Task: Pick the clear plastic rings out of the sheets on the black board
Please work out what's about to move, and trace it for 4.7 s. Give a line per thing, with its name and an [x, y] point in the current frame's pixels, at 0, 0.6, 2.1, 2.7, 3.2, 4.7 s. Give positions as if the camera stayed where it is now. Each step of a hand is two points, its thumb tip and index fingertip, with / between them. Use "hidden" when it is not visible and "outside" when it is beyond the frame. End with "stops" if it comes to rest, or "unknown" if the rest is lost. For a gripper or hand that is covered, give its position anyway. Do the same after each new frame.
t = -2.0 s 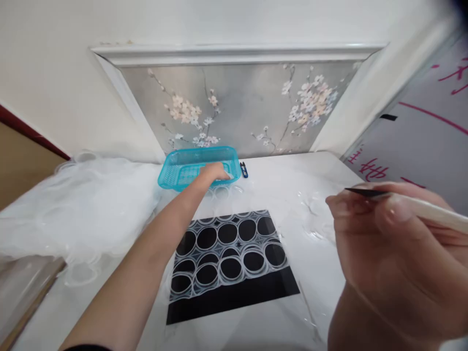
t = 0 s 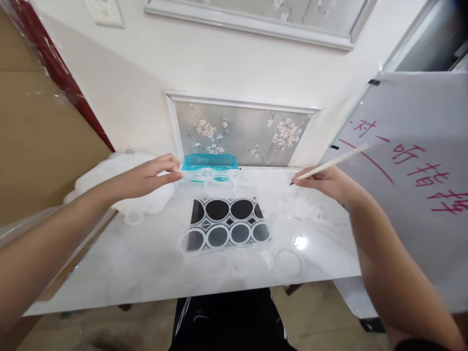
white tweezers with dark tip: [331, 163] [265, 184] [233, 204] [235, 205] [225, 216] [272, 189]
clear plastic ring sheet: [215, 176] [232, 224] [234, 227] stops
left hand: [181, 174]/[175, 180] [199, 200]/[200, 196] [200, 226]/[201, 222] [204, 231]/[208, 221] [209, 236]/[212, 227] [227, 230]/[225, 221]
right hand: [296, 183]/[295, 181] [250, 191]/[249, 192] [219, 204]/[218, 205] [220, 213]/[219, 213] [223, 208]/[218, 210] [257, 193]/[254, 195]

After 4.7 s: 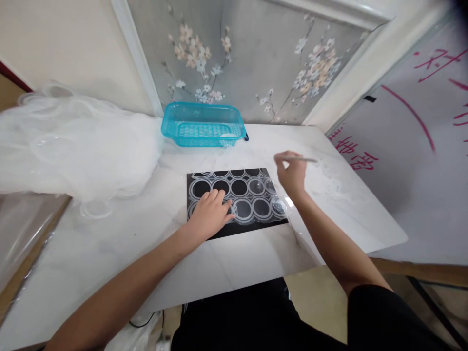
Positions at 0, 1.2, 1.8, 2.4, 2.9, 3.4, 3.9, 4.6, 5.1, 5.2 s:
white tweezers with dark tip: [296, 160] [294, 160] [300, 189] [300, 189] [285, 189] [320, 168] [315, 183] [307, 205] [306, 206] [309, 209]
left hand: [235, 214]/[230, 202] [249, 220]/[243, 201] [267, 207]/[261, 193] [267, 207]/[261, 194] [266, 208]/[260, 196] [267, 208]/[259, 197] [267, 207]/[258, 197] [275, 191]/[273, 192] [278, 210]/[272, 210] [274, 215]/[274, 214]
right hand: [274, 165]/[269, 167] [286, 162]/[279, 164] [280, 189]/[275, 190] [280, 189]/[275, 190] [280, 188]/[274, 188] [305, 169]/[299, 170] unknown

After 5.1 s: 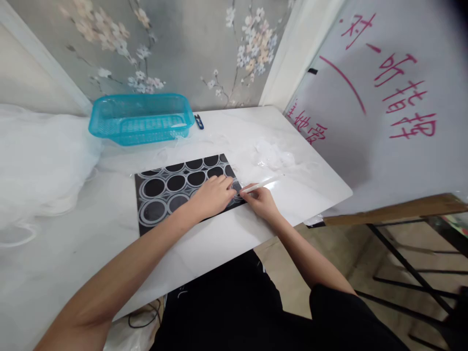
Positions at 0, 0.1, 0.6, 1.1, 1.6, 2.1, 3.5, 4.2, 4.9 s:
white tweezers with dark tip: [259, 185] [261, 188] [295, 151] [245, 199] [255, 194] [249, 199] [244, 202] [233, 201] [222, 199]
left hand: [232, 194]/[230, 195] [230, 200]/[232, 200] [222, 205]/[236, 200] [202, 218]/[218, 209] [210, 214]/[216, 207] [209, 209]/[208, 211] [213, 209]/[216, 207] [210, 210]/[218, 208] [187, 223]/[198, 215]
right hand: [242, 193]/[240, 194] [242, 195]/[240, 196] [266, 158]/[259, 160] [224, 203]/[221, 204] [229, 200]/[227, 200] [226, 205]/[223, 204] [225, 206]/[221, 207] unknown

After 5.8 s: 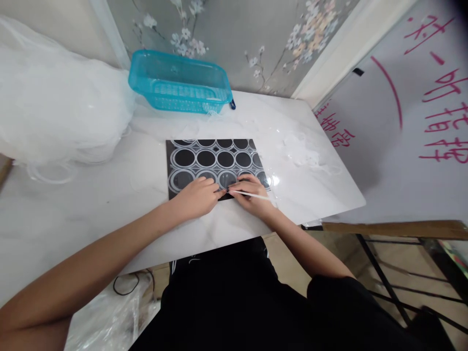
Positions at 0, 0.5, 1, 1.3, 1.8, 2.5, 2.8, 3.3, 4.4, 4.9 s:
white tweezers with dark tip: [252, 195] [289, 137] [232, 177] [233, 178] [233, 180] [232, 164] [238, 147] [222, 168] [205, 175] [200, 210]
left hand: [217, 196]/[222, 193] [214, 198]/[225, 191] [191, 203]/[202, 195] [194, 203]/[198, 194] [200, 203]/[192, 203] [202, 202]/[206, 194] [201, 206]/[204, 195] [171, 191]/[169, 199] [165, 207]/[181, 201] [161, 208]/[173, 209]
right hand: [232, 192]/[229, 193] [258, 135]/[254, 138] [209, 189]/[206, 189] [210, 188]/[206, 188] [210, 189]/[206, 189] [219, 159]/[213, 162] [211, 149]/[208, 151] [196, 176]/[193, 179] [183, 191]/[178, 191] [183, 196]/[177, 199]

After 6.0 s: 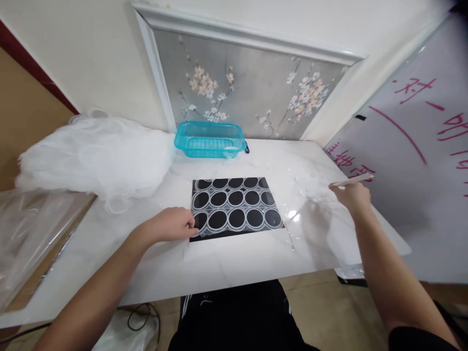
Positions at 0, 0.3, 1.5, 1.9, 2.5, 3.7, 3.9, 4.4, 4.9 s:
white tweezers with dark tip: [351, 181] [280, 194] [218, 189] [218, 214] [248, 176] [259, 156] [261, 190] [250, 199] [251, 199]
clear plastic ring sheet: [235, 209] [236, 209] [227, 208] [227, 208] [226, 209] [229, 206] stops
left hand: [198, 228]/[186, 236] [199, 214]/[204, 210] [196, 220]/[200, 213] [196, 220]/[198, 217] [195, 214]/[197, 214] [208, 224]/[210, 213] [210, 220]/[209, 213] [226, 216]/[226, 208] [226, 216]/[226, 208]
right hand: [330, 188]/[334, 188] [270, 196]/[268, 198] [199, 201]/[200, 200] [203, 211]/[196, 211] [225, 171]/[223, 170] [240, 164]/[236, 163] [240, 185]/[239, 185] [233, 200]/[231, 201] [233, 201]/[231, 201]

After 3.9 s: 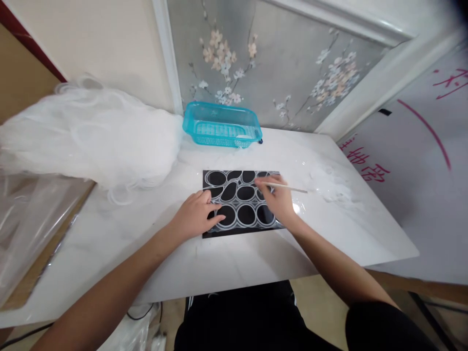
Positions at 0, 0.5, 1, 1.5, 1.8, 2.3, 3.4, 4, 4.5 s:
white tweezers with dark tip: [282, 186] [268, 195] [269, 195] [262, 183] [311, 180] [291, 194] [287, 197] [341, 186] [300, 195]
left hand: [224, 216]/[222, 207] [241, 211]/[239, 202] [240, 211]/[239, 203] [239, 211]/[239, 202] [243, 211]/[238, 206] [254, 209]/[248, 199] [260, 219]/[257, 201] [264, 213]/[255, 205] [275, 209]/[271, 198]
right hand: [259, 179]/[256, 179] [250, 195]/[246, 196] [250, 195]/[246, 196] [266, 174]/[257, 172] [289, 171]/[282, 170] [271, 193]/[266, 192] [267, 197]/[264, 196] [315, 173]/[309, 173] [286, 196]/[280, 196]

